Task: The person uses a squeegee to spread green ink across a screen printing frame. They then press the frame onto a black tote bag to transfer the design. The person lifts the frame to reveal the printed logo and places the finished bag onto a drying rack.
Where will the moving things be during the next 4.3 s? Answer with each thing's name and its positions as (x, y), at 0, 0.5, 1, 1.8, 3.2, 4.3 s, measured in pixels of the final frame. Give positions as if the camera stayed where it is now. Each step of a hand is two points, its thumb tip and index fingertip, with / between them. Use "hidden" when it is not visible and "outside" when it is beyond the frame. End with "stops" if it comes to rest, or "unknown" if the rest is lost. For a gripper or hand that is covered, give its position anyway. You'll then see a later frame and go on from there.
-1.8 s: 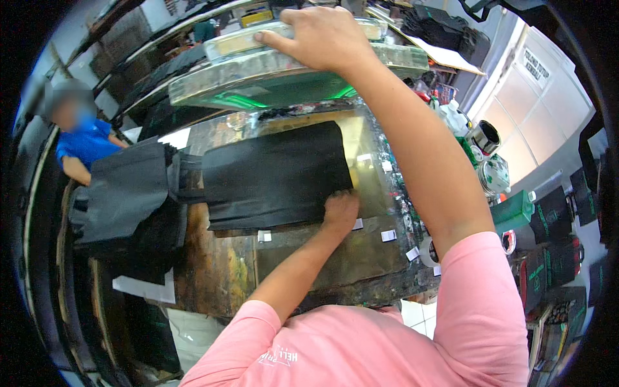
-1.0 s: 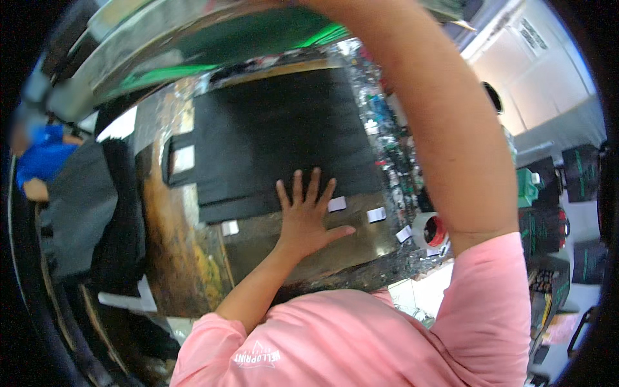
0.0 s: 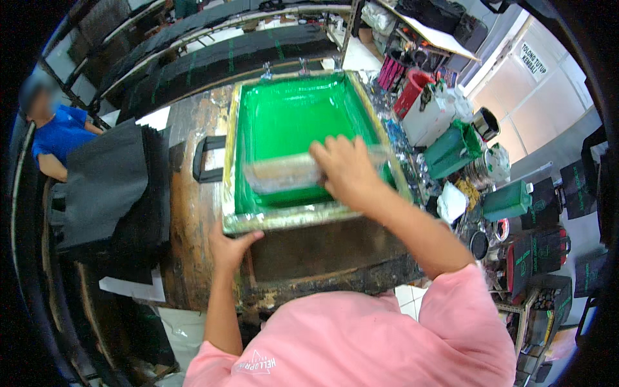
screen printing frame with green ink: (305, 140) (306, 154) (306, 154) (306, 154) (303, 149) (314, 54)
wooden squeegee: (314, 169) (309, 128) (290, 88) (302, 137) (319, 208) (312, 15)
black tote bag: (213, 160) (213, 160) (213, 160) (213, 160) (213, 160) (302, 150)
left hand: (260, 232)/(236, 209) (259, 222)/(211, 178) (284, 94)/(262, 90) (287, 146)/(264, 140) (263, 245)/(225, 218) (220, 158)/(212, 155)
right hand: (328, 170)/(316, 154) (319, 136)/(314, 119) (311, 96)/(304, 76) (331, 142)/(329, 126) (329, 226)/(350, 195) (313, 1)/(355, 22)

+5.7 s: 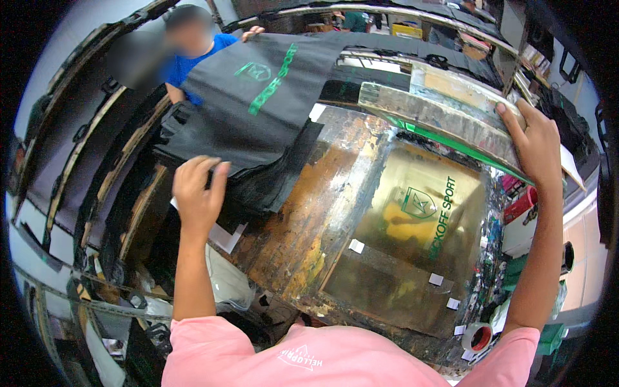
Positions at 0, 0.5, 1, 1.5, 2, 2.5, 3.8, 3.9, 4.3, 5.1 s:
screen printing frame with green ink: (445, 131) (455, 134) (453, 132) (466, 142) (457, 135) (431, 186) (422, 210) (421, 212) stops
wooden squeegee: (464, 95) (475, 102) (479, 96) (489, 114) (480, 110) (438, 217) (424, 228) (430, 208) (442, 148) (444, 141)
black tote bag: (208, 147) (245, 130) (348, 191) (415, 206) (420, 216) (347, 171) stops
left hand: (221, 167)/(212, 162) (250, 171)/(247, 163) (412, 257)/(415, 242) (428, 289)/(440, 250) (431, 296)/(440, 249) (368, 238)/(355, 202) (349, 272)/(331, 234) (349, 274)/(330, 235) (350, 278)/(334, 240) (345, 277)/(318, 236)
right hand: (501, 105)/(518, 111) (497, 108)/(515, 118) (496, 95)/(512, 102) (494, 92)/(515, 133) (493, 101)/(510, 122) (453, 241)/(470, 205) (433, 241)/(441, 224) (439, 220)/(445, 202) (444, 161)/(450, 140) (450, 152)/(455, 134)

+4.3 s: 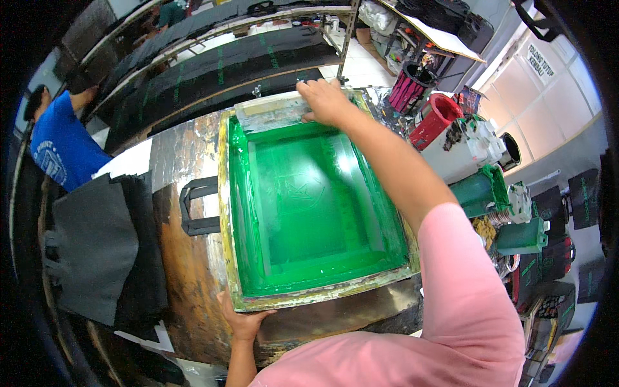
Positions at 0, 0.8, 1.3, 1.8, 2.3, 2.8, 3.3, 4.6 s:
wooden squeegee: (295, 106) (294, 97) (292, 100) (295, 102) (295, 117) (294, 104) (296, 111) (316, 250)
left hand: (279, 310)/(238, 283) (274, 312)/(222, 289) (276, 320)/(221, 296) (275, 320)/(223, 296) (275, 318)/(222, 294) (274, 314)/(222, 287) (257, 300)/(216, 264) (296, 263)/(266, 260)
right hand: (305, 119)/(301, 91) (308, 104)/(304, 81) (309, 108)/(302, 84) (309, 111)/(305, 86) (311, 119)/(306, 91) (306, 113)/(301, 85) (313, 114)/(305, 98) (360, 242)/(356, 236)

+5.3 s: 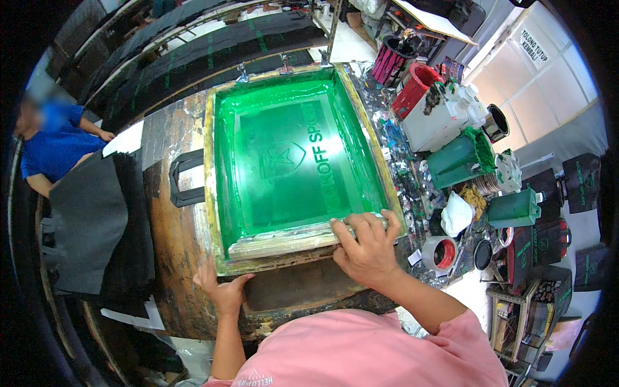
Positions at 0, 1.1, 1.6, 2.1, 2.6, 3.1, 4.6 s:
screen printing frame with green ink: (295, 160) (270, 53) (261, 62) (258, 57) (264, 60) (270, 71) (290, 160)
wooden squeegee: (309, 235) outside (238, 1) (239, 1) outside (253, 11) (311, 189)
black tote bag: (189, 178) (265, 166) (135, 203) (160, 208) (160, 208) (160, 208) hidden
black tote bag: (87, 223) (87, 223) (87, 223) (87, 223) (77, 230) (229, 184) (189, 177)
left hand: (252, 272)/(211, 252) (151, 170)/(149, 159) (61, 232)/(51, 238) (109, 286)/(92, 265) (87, 278)/(81, 258) (309, 225)/(298, 200) (257, 264)/(217, 241)
right hand: (337, 245)/(335, 223) outside outside outside outside outside (344, 207)/(345, 175)

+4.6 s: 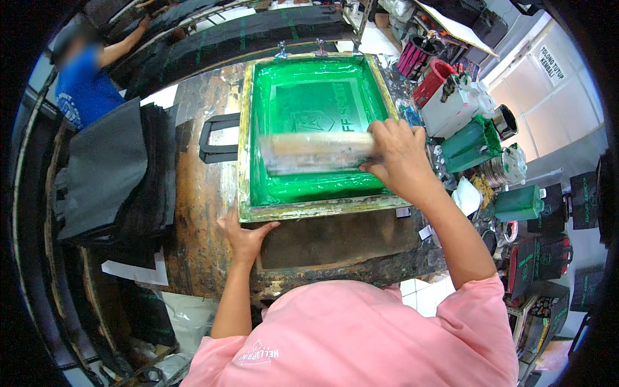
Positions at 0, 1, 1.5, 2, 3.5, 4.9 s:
screen printing frame with green ink: (317, 131) (323, 131) (323, 131) (323, 131) (338, 63) (312, 46)
wooden squeegee: (339, 150) (311, 63) (307, 75) (321, 175) (338, 12) (303, 1)
black tote bag: (222, 138) (222, 138) (222, 138) (222, 138) (325, 136) (115, 26)
left hand: (275, 224)/(239, 197) (276, 169)/(234, 125) (295, 81)/(271, 77) (308, 184)/(279, 176) (237, 168)/(226, 161) (119, 218)/(112, 214)
right hand: (366, 170)/(370, 139) (330, 73)/(329, 51) (328, 85)/(328, 67) (352, 175)/(350, 164) outside/(380, 7) outside

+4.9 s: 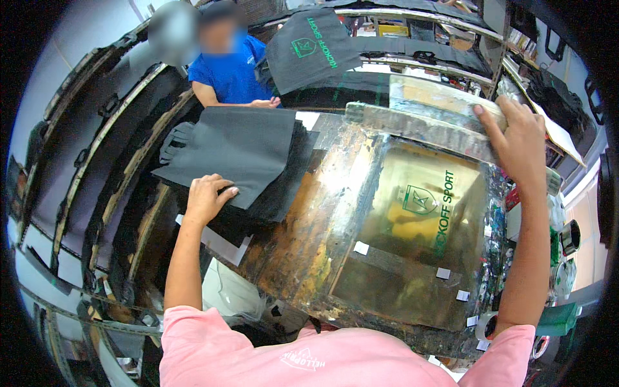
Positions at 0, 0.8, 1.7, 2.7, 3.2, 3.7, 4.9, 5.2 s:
screen printing frame with green ink: (445, 135) (455, 141) (448, 131) (422, 214) (426, 209) (426, 209) (448, 184) (470, 156)
wooden squeegee: (450, 100) (457, 106) (421, 99) (429, 177) (432, 145) (425, 179) (448, 169) (464, 121)
black tote bag: (237, 153) (393, 208) (361, 170) (361, 170) (361, 170) (361, 170) (361, 170) (421, 212)
left hand: (235, 191)/(228, 185) (416, 267)/(412, 248) (432, 252)/(418, 216) (358, 276)/(343, 245) (404, 177)/(388, 136) (413, 181)/(396, 170) (357, 200)/(324, 169) (352, 230)/(337, 207)
right hand: (480, 111)/(500, 110) (471, 101)/(492, 110) (473, 97)/(492, 110) (445, 194)/(450, 173) (447, 160)/(449, 137) (443, 192)/(446, 180) (456, 178)/(484, 169) (473, 108)/(496, 121)

